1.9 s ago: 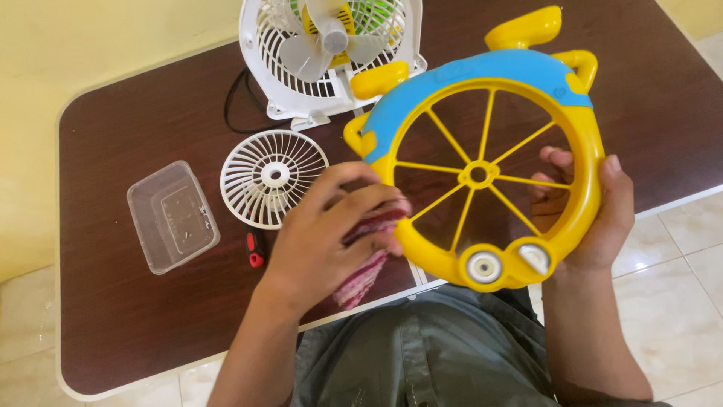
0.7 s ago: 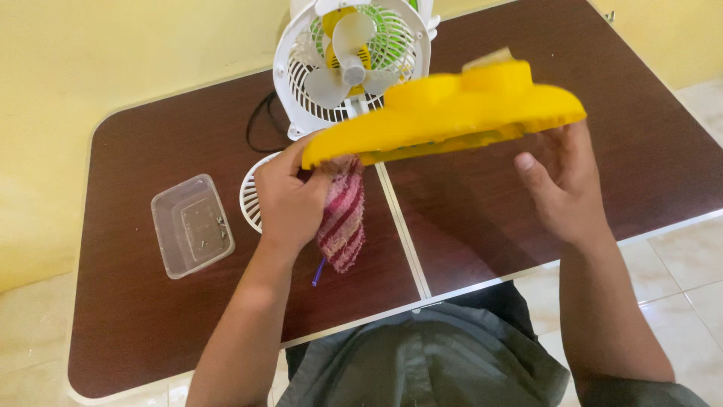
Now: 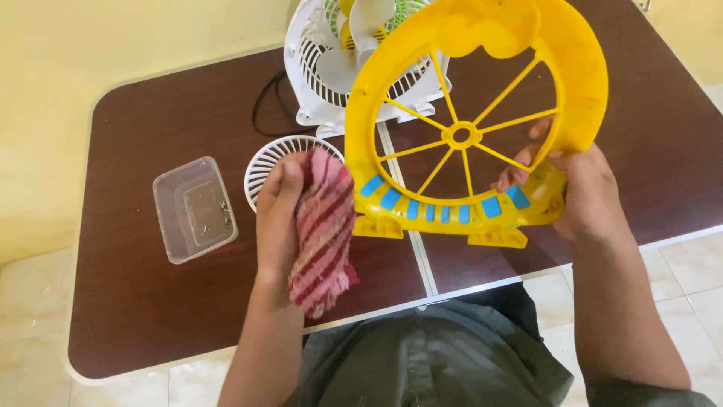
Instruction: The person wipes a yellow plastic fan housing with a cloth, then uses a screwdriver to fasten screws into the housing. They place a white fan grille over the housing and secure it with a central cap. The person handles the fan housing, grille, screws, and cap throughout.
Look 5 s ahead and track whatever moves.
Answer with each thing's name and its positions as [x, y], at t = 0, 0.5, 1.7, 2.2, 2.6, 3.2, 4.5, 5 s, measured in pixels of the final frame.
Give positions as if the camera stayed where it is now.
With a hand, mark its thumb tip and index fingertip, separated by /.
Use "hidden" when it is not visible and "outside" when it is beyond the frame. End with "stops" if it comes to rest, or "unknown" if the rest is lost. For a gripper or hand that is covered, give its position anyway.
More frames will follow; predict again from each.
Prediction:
yellow plastic fan housing: [464, 133] [453, 169] [458, 179] [459, 181] [448, 181] [463, 168] [459, 172] [457, 166]
red and pink striped cloth: [322, 232] [342, 235] [332, 218] [379, 161] [376, 157] [374, 147] [376, 135] [369, 152]
left hand: [290, 161]/[319, 159] [313, 210]/[329, 177] [333, 190]/[313, 162] [379, 164]/[371, 161] [379, 161]/[371, 171] [379, 176]/[384, 135] [373, 155]/[377, 125] [367, 181]/[371, 143]
right hand: [556, 152]/[535, 135] [539, 185]/[522, 163] [544, 195]/[521, 175] [543, 200]/[527, 181] [531, 202]/[517, 185] [550, 195]/[536, 179] [547, 193]/[530, 177] [542, 191]/[528, 176]

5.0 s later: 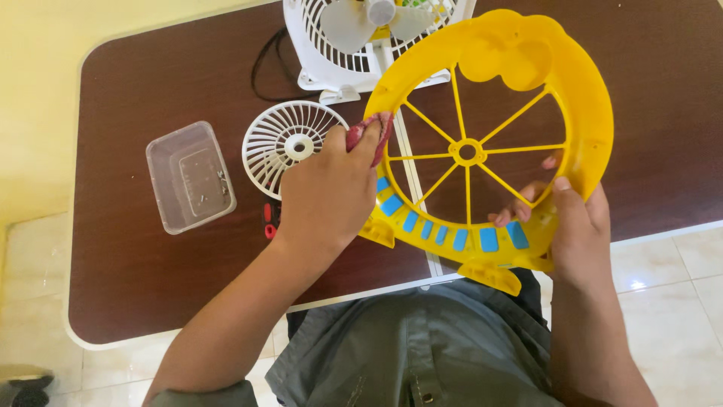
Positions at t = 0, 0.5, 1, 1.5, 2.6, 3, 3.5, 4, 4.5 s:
yellow plastic fan housing: [468, 151] [475, 144] [484, 143] [492, 142] [500, 136] [510, 131] [500, 131] stops
red and pink striped cloth: [371, 137] [378, 154] [381, 178] [367, 168] [375, 157] [406, 163] [404, 165] [405, 185] [408, 195]
left hand: [368, 168]/[372, 126] [374, 188]/[376, 151] [378, 192]/[395, 169] [350, 193]/[375, 168] [382, 190]/[382, 147] [394, 193]/[410, 169] [399, 195]/[400, 179] [401, 204]/[408, 183] [410, 217]/[412, 203]
right hand: [561, 180]/[546, 163] [568, 177]/[554, 161] [575, 177]/[561, 159] [585, 175]/[568, 159] [592, 175]/[574, 160] [600, 175]/[585, 155] [592, 174]/[579, 155] [599, 176]/[586, 155] [601, 168]/[584, 151]

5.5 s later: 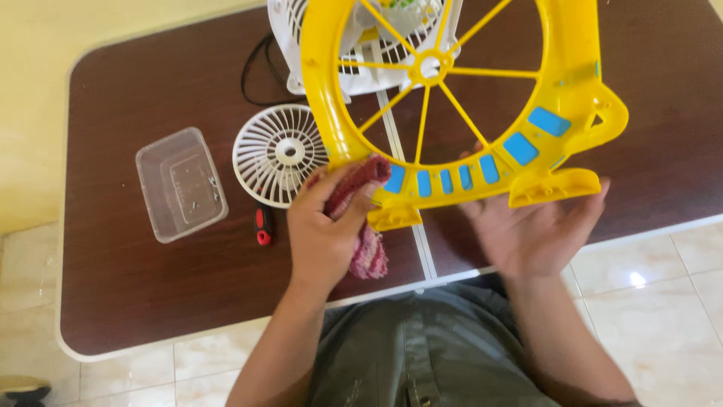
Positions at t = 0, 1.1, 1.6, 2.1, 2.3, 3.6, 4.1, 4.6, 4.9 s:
yellow plastic fan housing: [433, 70] [466, 89] [448, 94] [465, 92] [462, 90] [462, 88] [468, 88] [449, 98] [440, 100]
red and pink striped cloth: [359, 213] [419, 207] [502, 195] [463, 205] [494, 202] [485, 197] [502, 196] [516, 191] [498, 193]
left hand: [375, 190]/[368, 165] [428, 232]/[442, 193] [496, 233]/[519, 180] [460, 234]/[474, 200] [489, 231]/[506, 184] [475, 229]/[479, 186] [491, 238]/[502, 185] [509, 230]/[518, 179] [492, 219]/[507, 178]
right hand: [609, 187]/[531, 135] [570, 162]/[534, 150] [557, 164]/[514, 151] [584, 160]/[530, 156] [571, 165]/[529, 151] [599, 175]/[519, 161] [608, 179]/[526, 158] [595, 181]/[515, 150] [590, 183]/[504, 141]

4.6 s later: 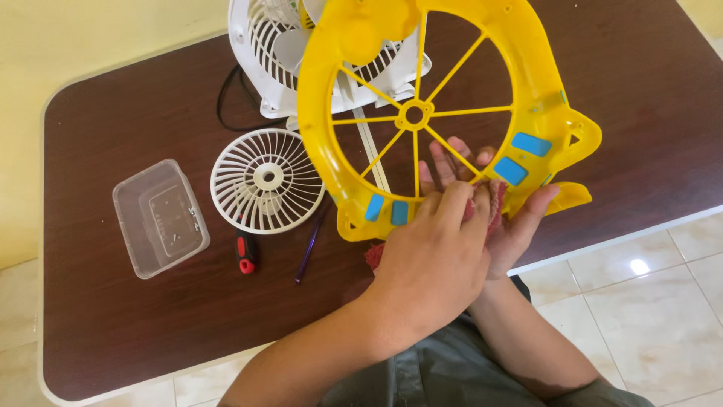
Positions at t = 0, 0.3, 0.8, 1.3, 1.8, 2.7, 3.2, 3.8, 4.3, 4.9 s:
yellow plastic fan housing: [415, 115] [404, 118] [401, 102] [427, 98] [428, 111] [450, 110] [459, 102] [475, 85] [470, 87] [455, 129]
red and pink striped cloth: [483, 206] [466, 209] [435, 223] [437, 218] [459, 224] [494, 223] [500, 230] [497, 243] [489, 242] [379, 257]
left hand: [480, 245]/[485, 194] [462, 235]/[473, 194] [428, 236]/[440, 203] [438, 232]/[440, 209] [457, 253]/[468, 208] [491, 251]/[504, 202] [486, 256]/[503, 214] [488, 277]/[517, 229] [478, 261]/[506, 229] [464, 276]/[482, 252]
right hand: [562, 191]/[482, 164] [555, 195]/[470, 155] [625, 226]/[475, 141] [545, 159]/[488, 153] [571, 182]/[483, 180] [553, 189]/[496, 181] [553, 193]/[498, 178] [554, 189]/[497, 167] [552, 190]/[511, 156] [514, 205]/[474, 190]

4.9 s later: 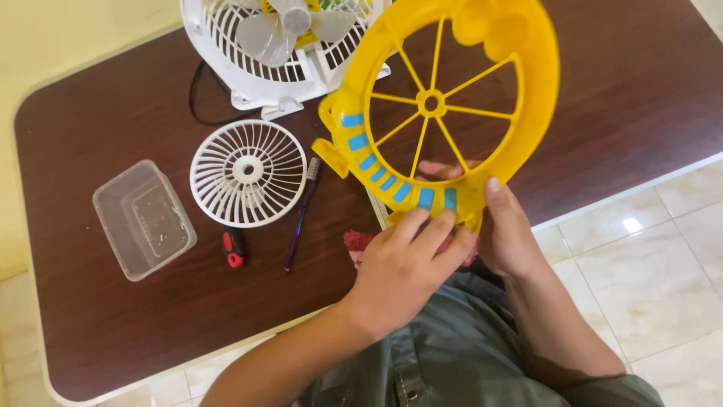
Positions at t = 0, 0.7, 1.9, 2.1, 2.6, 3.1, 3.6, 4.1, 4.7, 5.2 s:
yellow plastic fan housing: [432, 104] [475, 129] [474, 127] [461, 132] [445, 137] [441, 141] [444, 133] [428, 133] [432, 138] [449, 147]
red and pink striped cloth: [364, 244] [324, 232] [289, 246] [300, 245] [313, 251] [331, 241] [301, 241] [389, 227] [307, 221] [303, 220]
left hand: [451, 256]/[468, 231] [404, 260]/[416, 251] [385, 220]/[393, 198] [402, 225]/[404, 212] [412, 221]/[405, 219] [419, 251]/[431, 238] [406, 232]/[405, 219] [418, 254]/[415, 229] [393, 232]/[398, 231] [388, 242]/[396, 225]
right hand: [498, 179]/[457, 167] [621, 142]/[540, 176] [530, 180]/[534, 151] [514, 185]/[517, 155] [497, 193]/[503, 163] [494, 191]/[499, 162] [499, 186]/[509, 151] [484, 188]/[494, 152] [554, 169]/[498, 149] [570, 155]/[530, 125]

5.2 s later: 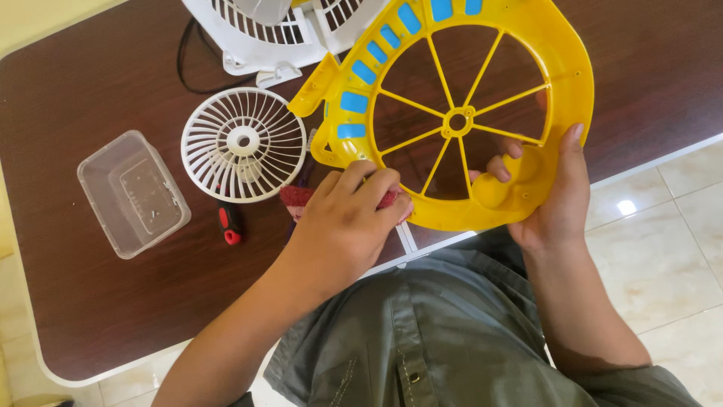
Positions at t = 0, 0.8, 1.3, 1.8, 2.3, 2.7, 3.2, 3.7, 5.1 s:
yellow plastic fan housing: [458, 122] [475, 109] [466, 120] [477, 109] [463, 115] [469, 98] [455, 111] [438, 122] [450, 122]
red and pink striped cloth: [303, 200] [416, 209] [349, 249] [387, 242] [393, 246] [376, 228] [378, 213] [366, 217] [414, 237]
left hand: [393, 223]/[403, 205] [445, 212]/[445, 201] [434, 239]/[439, 214] [476, 236]/[491, 214] [491, 243]/[505, 219] [481, 227]/[492, 200] [481, 221]/[481, 214] [469, 232]/[491, 215] [525, 236]/[537, 205]
right hand: [589, 129]/[545, 98] [614, 135]/[574, 103] [612, 147]/[571, 112] [625, 153]/[585, 113] [605, 171]/[568, 122] [613, 166]/[567, 120] [595, 168]/[557, 115] [606, 163]/[529, 127] [607, 167]/[540, 128]

